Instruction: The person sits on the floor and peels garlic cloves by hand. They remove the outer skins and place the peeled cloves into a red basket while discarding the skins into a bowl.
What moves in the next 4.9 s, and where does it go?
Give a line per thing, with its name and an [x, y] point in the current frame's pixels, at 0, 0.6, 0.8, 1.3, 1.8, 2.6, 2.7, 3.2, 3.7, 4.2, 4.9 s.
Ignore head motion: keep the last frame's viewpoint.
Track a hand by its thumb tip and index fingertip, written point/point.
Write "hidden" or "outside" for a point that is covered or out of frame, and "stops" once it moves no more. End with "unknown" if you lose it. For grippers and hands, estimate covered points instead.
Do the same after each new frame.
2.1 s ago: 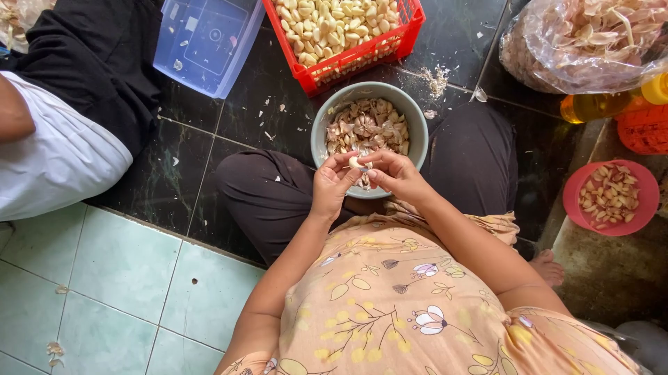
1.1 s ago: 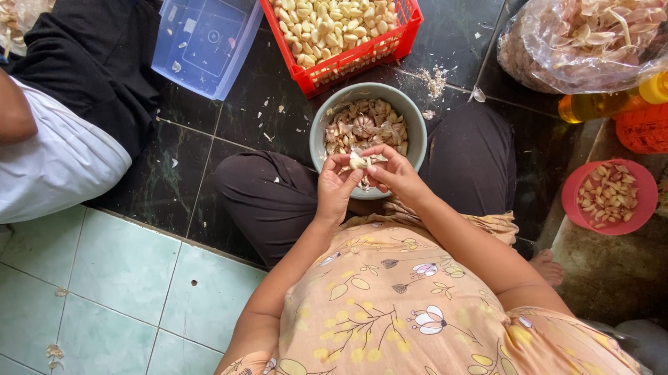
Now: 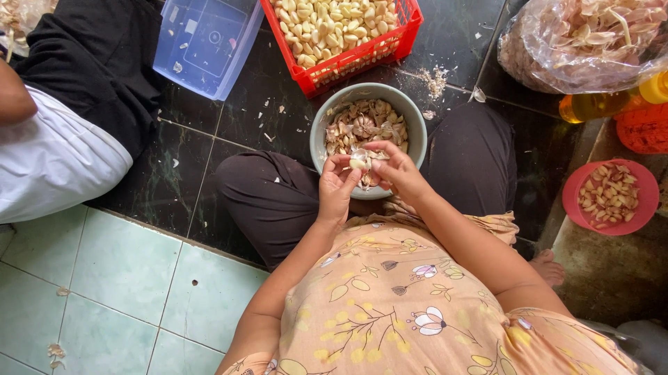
small knife with olive handle: hidden hidden hidden [404, 143] [393, 141] [379, 138] [379, 138] [391, 126] [407, 110] outside [595, 36]
handful of garlic skins: hidden hidden hidden hidden hidden hidden hidden [341, 171] [384, 120] [620, 6] hidden
left hand: [361, 168]/[350, 157] [361, 168]/[353, 156] [357, 165]/[352, 151] [356, 114]/[351, 93] [305, 157]/[306, 150] [293, 167]/[297, 167] [295, 168]/[299, 168] [295, 170]/[299, 169] [296, 166]/[301, 164] [291, 164]/[296, 161] [329, 141]/[331, 132]
right hand: [372, 161]/[366, 144] [368, 161]/[363, 153] [381, 148]/[376, 139] [383, 141]/[391, 145] [375, 156]/[373, 144] [365, 153]/[369, 150] [364, 152]/[367, 149] [336, 180]/[336, 170] [392, 121]/[396, 115] [610, 3]/outside [573, 34]/[574, 28]

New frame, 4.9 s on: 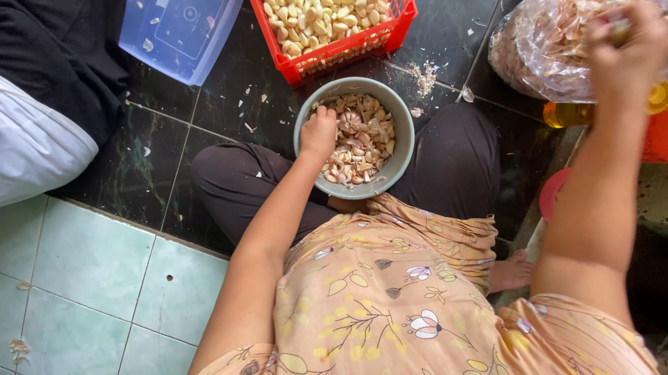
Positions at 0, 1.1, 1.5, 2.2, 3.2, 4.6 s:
small knife with olive handle: [618, 31] [365, 153] [364, 156] hidden hidden hidden
left hand: [329, 127]/[331, 117] [351, 150]/[346, 147] [346, 149]/[348, 147] [351, 155]/[352, 148] [361, 162]/[354, 143] [346, 159]/[336, 155]
right hand: [595, 27]/[598, 21] [364, 155]/[356, 139] [364, 161]/[354, 145] [367, 150]/[361, 143] [370, 141]/[368, 127] [361, 162]/[352, 150]

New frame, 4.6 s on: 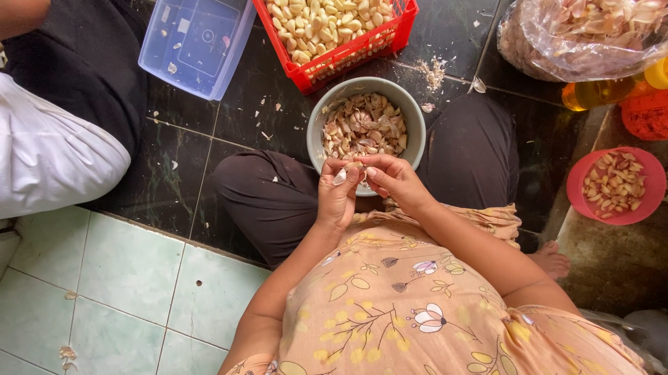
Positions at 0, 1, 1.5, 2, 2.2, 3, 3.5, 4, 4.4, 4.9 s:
small knife with olive handle: hidden hidden hidden hidden hidden hidden [416, 147] [394, 155] [375, 163] [370, 165]
garlic clove: [355, 167] [357, 164] [356, 169] [350, 165] [348, 160] [337, 103] hidden hidden hidden hidden
garlic clove: hidden hidden hidden hidden hidden hidden hidden [366, 149] [369, 160] [365, 163]
left hand: [355, 168]/[345, 165] [360, 169]/[348, 158] [357, 170]/[353, 160] [351, 166]/[344, 157] [349, 165]/[344, 154] [336, 109]/[339, 90] [377, 140]/[380, 140] [371, 158]/[363, 146] [364, 161]/[362, 158] [363, 164]/[360, 162]
right hand: [369, 170]/[360, 159] [368, 166]/[361, 162] [392, 142]/[385, 135] [373, 161]/[368, 154] [383, 155]/[376, 141] [388, 150]/[382, 144] [394, 148]/[401, 140] [383, 162]/[375, 139] [376, 166]/[367, 149] [370, 164]/[362, 150]

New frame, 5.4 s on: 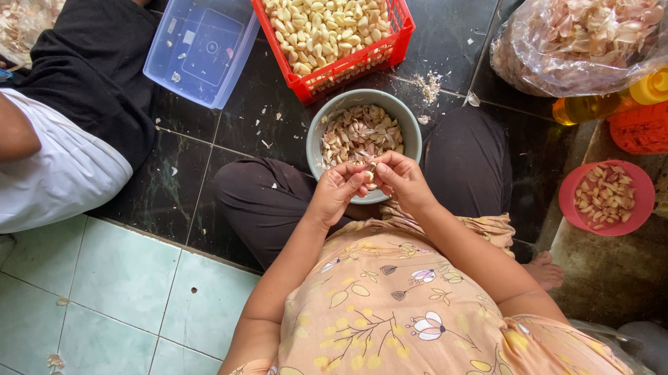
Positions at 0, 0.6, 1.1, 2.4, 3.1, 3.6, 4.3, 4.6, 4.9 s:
small knife with olive handle: hidden hidden hidden hidden hidden hidden [412, 156] [409, 157] [398, 162]
left hand: [364, 174]/[365, 167] [362, 178]/[362, 164] [366, 182]/[362, 166] [365, 179]/[356, 168] [364, 177]/[356, 167] [361, 177]/[359, 167] [352, 146]/[349, 145] [348, 155]/[349, 151] [362, 166]/[355, 154]
right hand: [376, 165]/[371, 161] [379, 163]/[379, 150] [377, 161]/[373, 151] [383, 163]/[376, 148] [371, 177]/[363, 160] [381, 160]/[376, 153] [390, 154]/[394, 151] [392, 156]/[393, 150] [379, 171]/[371, 151]

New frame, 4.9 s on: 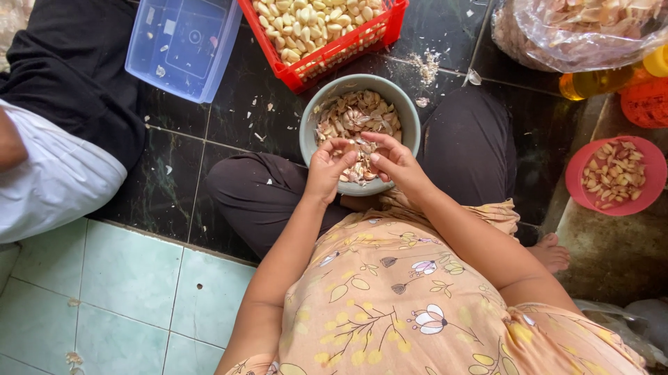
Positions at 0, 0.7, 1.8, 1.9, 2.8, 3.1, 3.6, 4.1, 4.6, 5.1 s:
small knife with olive handle: [394, 146] [364, 160] hidden hidden hidden hidden hidden hidden hidden hidden
garlic clove: [355, 149] [357, 158] [362, 162] [365, 166] [358, 157] [345, 153] [346, 158] [357, 152] [359, 155] [314, 64]
left hand: [356, 152]/[349, 139] [362, 162]/[353, 151] [369, 168]/[362, 156] [369, 167]/[365, 156] [364, 162]/[356, 142] [355, 156]/[344, 140] [362, 165]/[347, 153] [363, 157]/[353, 142] [363, 158]/[357, 142] [327, 86]/[319, 61]
right hand: [373, 156]/[364, 136] [367, 162]/[359, 147] [370, 159]/[366, 155] [373, 155]/[369, 152] [377, 143]/[373, 135] [364, 159]/[358, 144] [362, 161]/[353, 152] [375, 143]/[367, 131] [382, 135]/[377, 127] [391, 127]/[386, 123]

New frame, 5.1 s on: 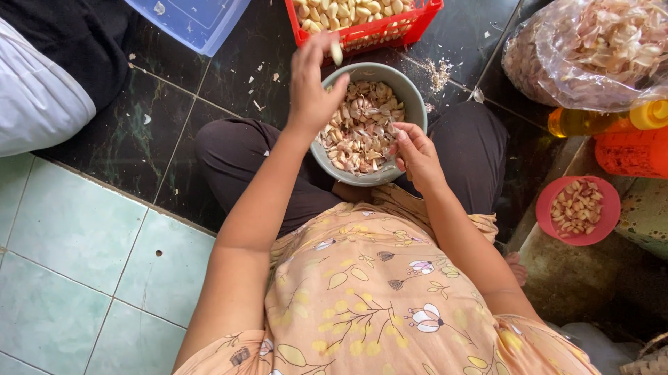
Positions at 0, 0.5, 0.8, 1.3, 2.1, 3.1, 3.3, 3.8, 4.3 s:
garlic clove: hidden hidden hidden [362, 128] [370, 149] [376, 151] [372, 151] [364, 155] [371, 161]
left hand: [344, 78]/[343, 50] [343, 135]/[343, 136] [347, 134]/[348, 136] [359, 136]/[365, 124] [375, 158]/[365, 144] [377, 159]/[371, 147] [370, 155]/[368, 143] [372, 160]/[366, 148] [376, 163]/[364, 153]
right hand: [398, 134]/[392, 128] [392, 141]/[397, 129] [394, 139]/[400, 131] [398, 136]/[388, 128] [382, 160]/[376, 146] [385, 153]/[381, 148] [378, 157]/[375, 150] [386, 153]/[387, 143] [382, 156]/[378, 149]

